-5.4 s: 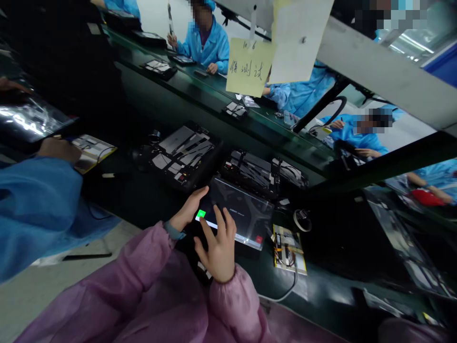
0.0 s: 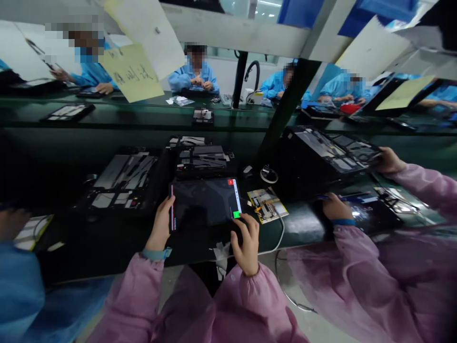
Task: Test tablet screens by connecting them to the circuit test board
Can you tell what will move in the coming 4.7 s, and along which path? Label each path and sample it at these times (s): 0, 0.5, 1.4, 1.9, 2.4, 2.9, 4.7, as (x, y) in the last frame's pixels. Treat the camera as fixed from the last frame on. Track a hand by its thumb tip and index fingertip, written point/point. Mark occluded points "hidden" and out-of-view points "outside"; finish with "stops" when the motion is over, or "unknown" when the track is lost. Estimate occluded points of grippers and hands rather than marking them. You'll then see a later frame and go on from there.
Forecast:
tablet screen assembly: (205, 203) (207, 203) (205, 202) (207, 203) (205, 204) (206, 205) (196, 219)
left hand: (175, 197)/(177, 195) (175, 195)/(180, 193) (170, 193)/(178, 193) (175, 197)/(179, 193) (172, 196)/(179, 193) (174, 196)/(180, 195) (167, 213)/(166, 205)
right hand: (236, 232)/(233, 220) (197, 234)/(192, 222) (173, 180)/(174, 180) (246, 195)/(244, 197) (287, 190)/(285, 191) (190, 221)/(184, 213) (281, 201)/(274, 199)

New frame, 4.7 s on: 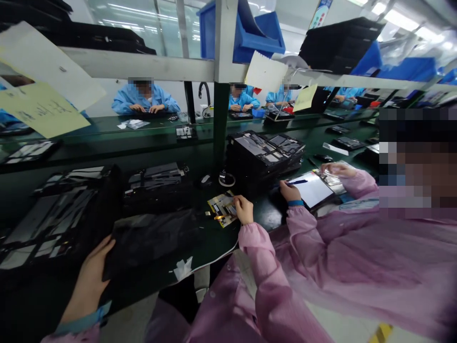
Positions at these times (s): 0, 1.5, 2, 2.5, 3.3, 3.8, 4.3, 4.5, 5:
tablet screen assembly: (154, 240) (157, 238) (154, 232) (152, 237) (150, 239) (127, 237) (155, 234) (152, 238) (154, 233)
left hand: (115, 243)/(115, 234) (222, 229)/(223, 217) (206, 213)/(206, 218) (205, 211)/(206, 215) (118, 256)/(110, 245) (79, 276)/(88, 264) (127, 267)/(136, 252) (144, 271)/(137, 250) (142, 265)/(134, 251)
right hand: (236, 199)/(231, 199) (234, 221)/(229, 220) (215, 212)/(216, 205) (215, 212)/(214, 205) (190, 212)/(191, 203) (200, 210)/(188, 206) (196, 227)/(195, 203) (168, 247)/(174, 211) (169, 239)/(177, 209)

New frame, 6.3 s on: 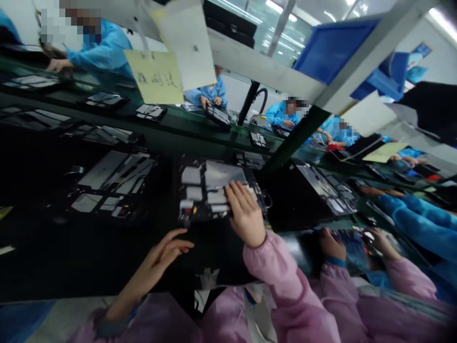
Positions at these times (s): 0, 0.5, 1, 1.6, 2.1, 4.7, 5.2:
tablet screen assembly: (216, 189) (189, 141) (131, 132) stops
tablet screen assembly: (203, 172) (203, 172) (203, 172) (203, 172) (208, 171) (205, 221) (205, 221)
stack of tablet screens in black foam: (250, 161) (250, 161) (250, 161) (250, 161) (250, 161) (210, 153) (223, 130)
right hand: (231, 204)/(221, 184) (192, 150)/(193, 143) (185, 167)/(184, 160) (235, 262)/(229, 250) (232, 189)/(234, 179) unknown

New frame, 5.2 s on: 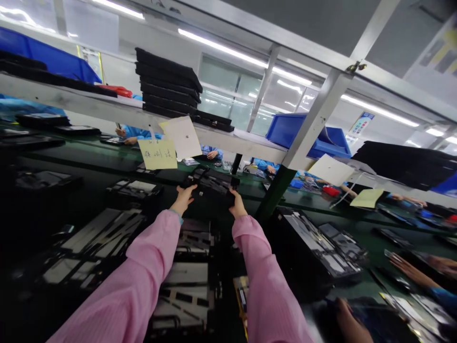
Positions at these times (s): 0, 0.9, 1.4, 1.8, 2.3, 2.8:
tablet screen assembly: (182, 299) (182, 299) (182, 299) (182, 299) (179, 297) (168, 323)
stack of tablet screens in black foam: (212, 184) (249, 238) (265, 127) (259, 133) (261, 139) (261, 139)
left hand: (201, 188)/(189, 184) (228, 239)/(228, 237) (199, 270)/(206, 244) (175, 269)/(184, 257) (157, 297)/(160, 288) (127, 341)/(129, 309)
right hand: (230, 191)/(225, 191) (283, 289)/(276, 267) (288, 146)/(291, 130) (271, 138)/(279, 137) (231, 224)/(230, 209) (207, 341)/(208, 313)

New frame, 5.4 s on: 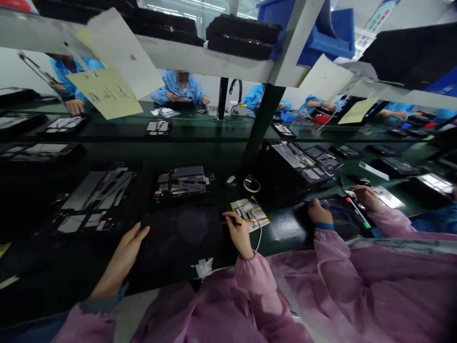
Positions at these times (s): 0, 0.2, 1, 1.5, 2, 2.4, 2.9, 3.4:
tablet screen assembly: (182, 240) (181, 238) (184, 240) (187, 234) (187, 225) stops
right hand: (227, 216)/(223, 213) (228, 217)/(224, 214) (222, 227)/(215, 219) (235, 217)/(232, 215) (250, 204)/(244, 203) (243, 213)/(237, 206) stops

